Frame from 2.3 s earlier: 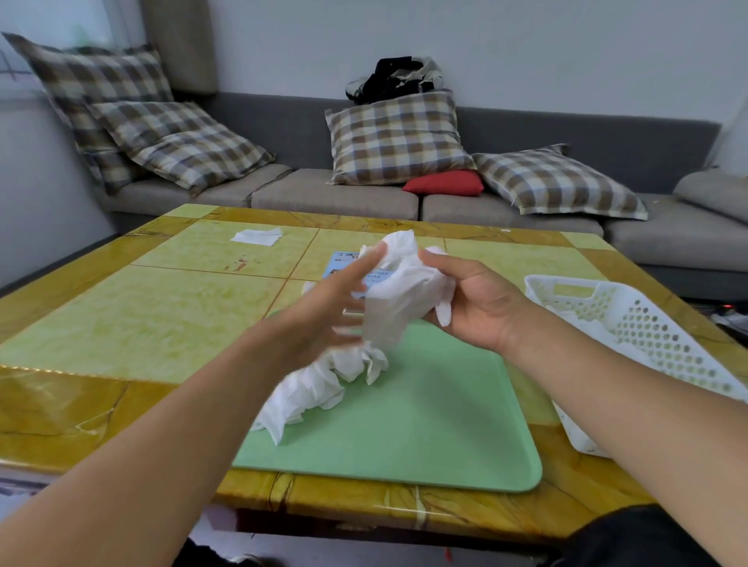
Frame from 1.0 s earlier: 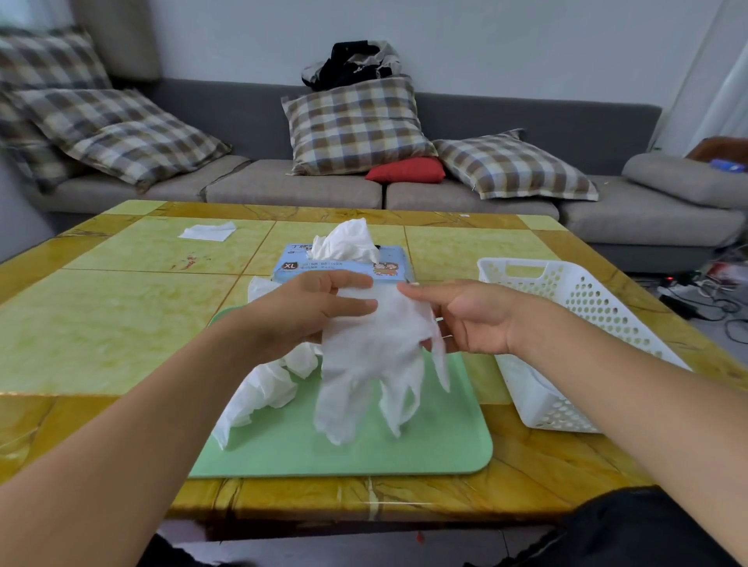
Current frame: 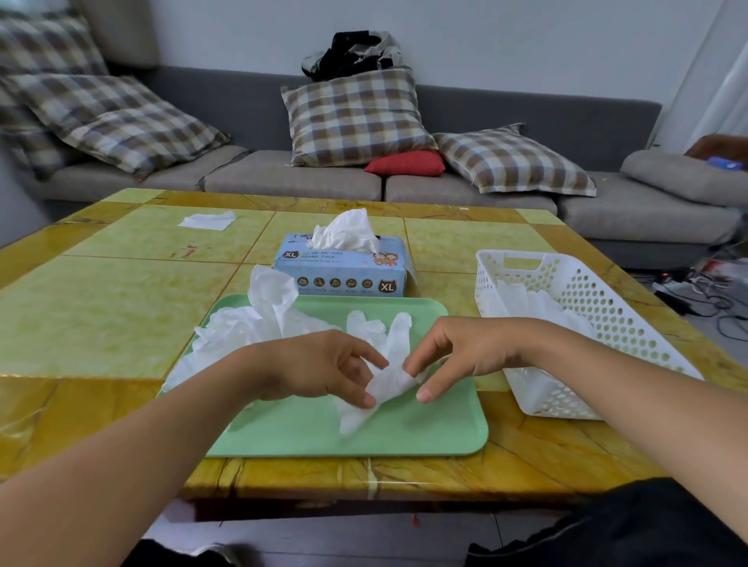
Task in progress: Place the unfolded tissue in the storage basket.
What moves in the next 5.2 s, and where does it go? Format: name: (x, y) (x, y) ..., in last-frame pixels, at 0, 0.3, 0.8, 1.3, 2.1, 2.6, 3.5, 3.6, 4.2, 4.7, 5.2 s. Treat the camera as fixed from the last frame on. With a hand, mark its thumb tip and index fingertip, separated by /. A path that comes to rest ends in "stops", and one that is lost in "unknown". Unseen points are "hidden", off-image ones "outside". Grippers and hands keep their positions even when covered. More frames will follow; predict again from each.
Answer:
white disposable glove: (381, 372) (384, 397) (388, 386) (379, 397) stops
white disposable glove: (275, 298) (275, 298) (275, 298) (275, 298) (275, 298) (275, 298) (325, 266) (353, 305) (395, 278) (388, 286) (385, 207)
left hand: (372, 407)/(387, 370) (397, 383)/(392, 384) (385, 416)/(368, 357) (388, 413)/(376, 350) (265, 332)/(241, 293) (280, 358)/(274, 321) (283, 310)/(258, 293) (292, 260)/(278, 285) (376, 237)/(371, 255) (376, 226)/(391, 232) (356, 187)/(367, 183)
right hand: (419, 399)/(407, 386) (397, 346)/(399, 348) (398, 331)/(407, 311) (387, 329)/(382, 289) (321, 309)/(330, 297) (281, 253)/(284, 255) (366, 225)/(349, 237) (367, 252)/(354, 260) (422, 234)/(409, 245) (405, 252)/(394, 238) (414, 204)/(408, 200)

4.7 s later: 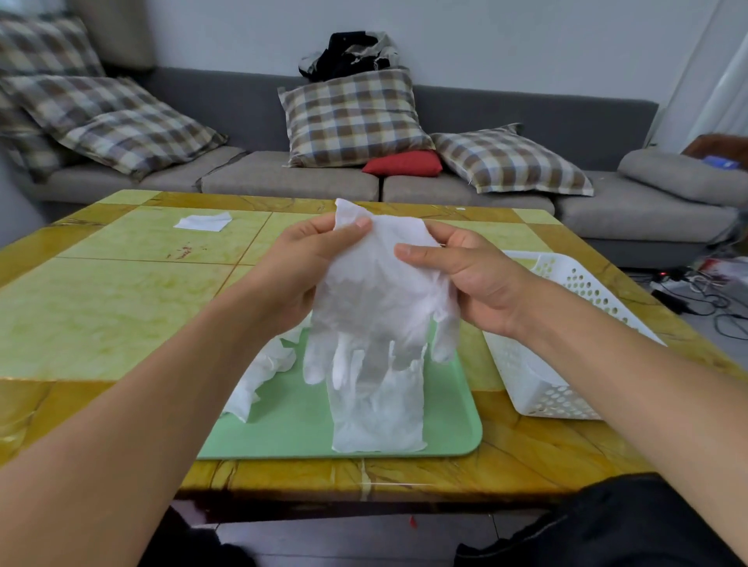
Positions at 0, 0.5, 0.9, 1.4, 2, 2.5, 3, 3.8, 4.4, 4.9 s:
white disposable glove: (376, 286) (373, 206) (365, 337) (373, 273) (375, 242) (373, 332) (378, 366) (386, 385) stops
left hand: (368, 226)/(384, 232) (348, 187)/(359, 183) (345, 374)/(350, 372) (346, 248)/(354, 255) (357, 214)/(364, 219) (349, 351)/(358, 350) (357, 396)/(370, 397) (349, 355)/(335, 340) (357, 382)/(351, 318) (348, 403)/(352, 327)
right hand: (398, 252)/(387, 238) (407, 204)/(401, 200) (409, 357)/(390, 364) (411, 256)/(401, 255) (416, 206)/(397, 206) (406, 341)/(394, 343) (411, 401)/(406, 402) (346, 325)/(367, 320) (376, 309)/(379, 307) (385, 298)/(399, 297)

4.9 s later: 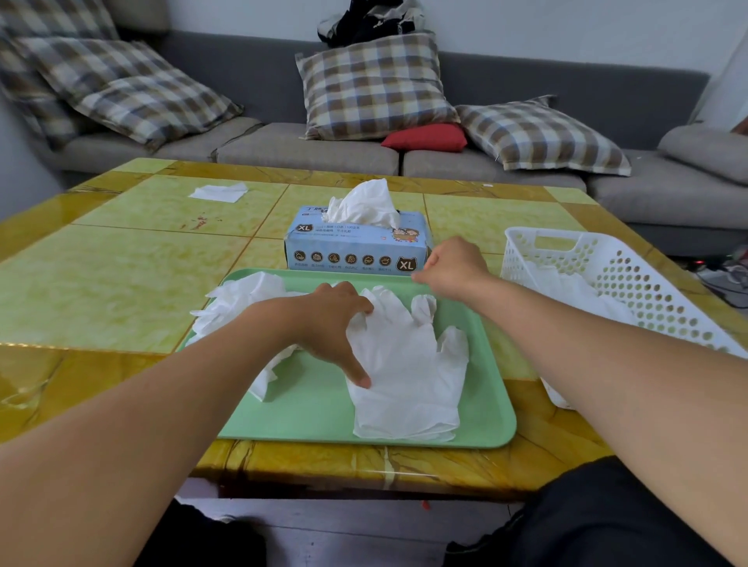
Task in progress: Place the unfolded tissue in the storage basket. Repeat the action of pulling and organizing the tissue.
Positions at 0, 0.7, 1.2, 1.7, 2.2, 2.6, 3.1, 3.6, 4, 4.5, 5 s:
white disposable glove: hidden hidden hidden hidden (413, 384) (466, 296) (657, 253) outside outside hidden hidden
white disposable glove: (406, 367) (406, 367) (408, 365) (403, 361) (398, 343) (433, 284) (521, 245) (712, 233) (641, 177) (612, 314) (593, 321)
left hand: (370, 386)/(373, 305) (394, 386)/(396, 304) (415, 390)/(403, 308) (369, 408)/(386, 400) (366, 352)/(392, 359) (433, 233)/(433, 221) (560, 151)/(563, 156) outside/(721, 89) (654, 163)/(618, 177) (601, 374)/(587, 363) (603, 344)/(593, 347)
right hand: (409, 276)/(424, 276) (443, 297)/(439, 295) (444, 332)/(440, 322) (460, 433)/(425, 399) (423, 361)/(418, 362) (472, 219)/(432, 232) (583, 142)/(554, 164) outside (685, 148)/(683, 155) (646, 365)/(652, 372) (591, 360)/(557, 323)

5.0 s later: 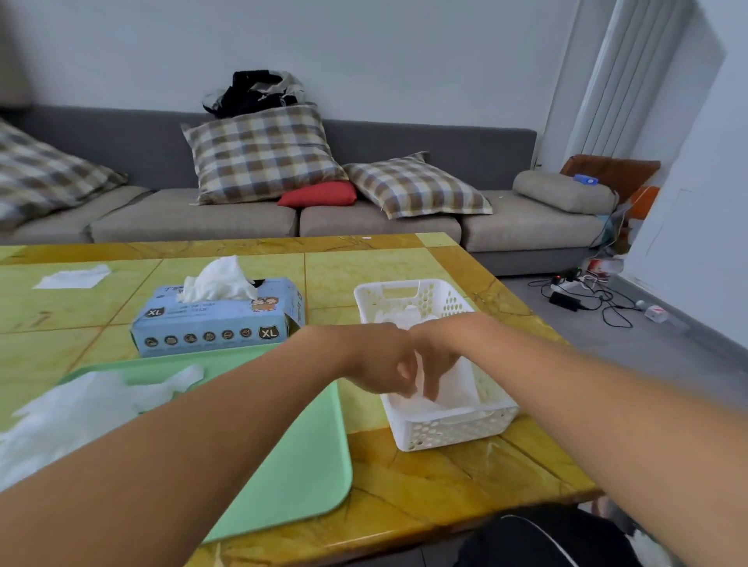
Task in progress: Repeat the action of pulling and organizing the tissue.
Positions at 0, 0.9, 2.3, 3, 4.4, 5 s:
white disposable glove: hidden (99, 427) (170, 384) (204, 382) (201, 455) (199, 476)
left hand: (415, 385)/(414, 388) (86, 444)/(94, 416) (189, 345)/(191, 366) (160, 281)/(226, 336) (166, 541)/(214, 502) (192, 445)/(207, 383)
right hand: (425, 396)/(402, 365) (147, 425)/(153, 415) (235, 304)/(221, 302) (203, 315)/(220, 321) (247, 497)/(242, 493) (213, 454)/(216, 371)

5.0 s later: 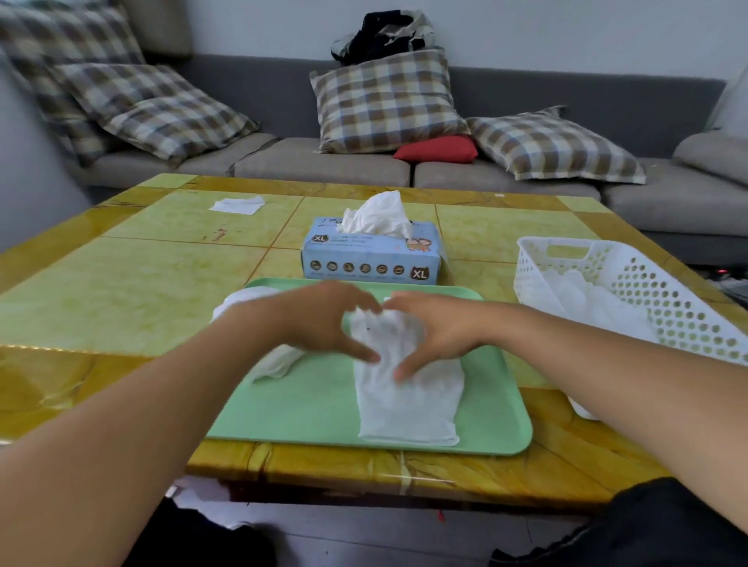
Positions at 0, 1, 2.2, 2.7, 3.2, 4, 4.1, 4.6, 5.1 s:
white disposable glove: hidden (336, 289) (405, 258) (400, 301) (400, 238) (400, 342) (401, 349) (403, 362) (404, 361)
left hand: (377, 361)/(381, 309) (257, 319)/(251, 326) (392, 198)/(410, 217) (379, 232)/(389, 244) (378, 174)/(397, 178) (380, 405)/(384, 398) (380, 411)/(385, 402) (367, 430)/(382, 410) (368, 415)/(381, 417)
right hand: (389, 373)/(382, 300) (360, 250)/(351, 261) (434, 231)/(407, 201) (410, 239)/(402, 265) (441, 187)/(429, 185) (445, 400)/(437, 395) (447, 406)/(441, 401) (448, 442)/(431, 418) (444, 432)/(450, 424)

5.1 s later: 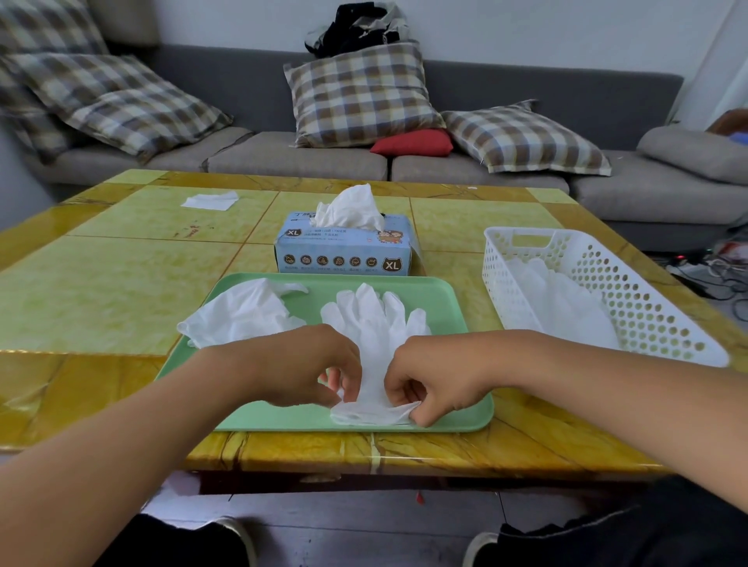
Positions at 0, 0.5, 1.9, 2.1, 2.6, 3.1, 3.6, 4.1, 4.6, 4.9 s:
white disposable glove: (371, 367) (367, 366) (741, 253) (662, 246) (639, 262) hidden hidden hidden hidden hidden
white disposable glove: (375, 348) (371, 350) (671, 240) (621, 236) (572, 263) (574, 291) (554, 337) (555, 298) stops
white disposable glove: (241, 312) (241, 312) (241, 312) (241, 312) (241, 312) (241, 312) (241, 312) (241, 312) (271, 325) (307, 326)
left hand: (342, 401)/(354, 402) (339, 406)/(356, 389) (690, 139)/(656, 147) (633, 140)/(620, 149) (560, 311)/(554, 301) (577, 339)/(559, 350) (533, 346)/(529, 298) (441, 246)/(450, 246) (242, 364)/(246, 303) (257, 348)/(265, 293)
right hand: (414, 414)/(419, 405) (407, 401)/(394, 400) (710, 134)/(662, 141) (651, 146)/(629, 147) (606, 308)/(601, 301) (599, 346)/(592, 349) (575, 361)/(528, 280) (477, 271)/(487, 247) (271, 334)/(254, 316) (330, 344)/(326, 343)

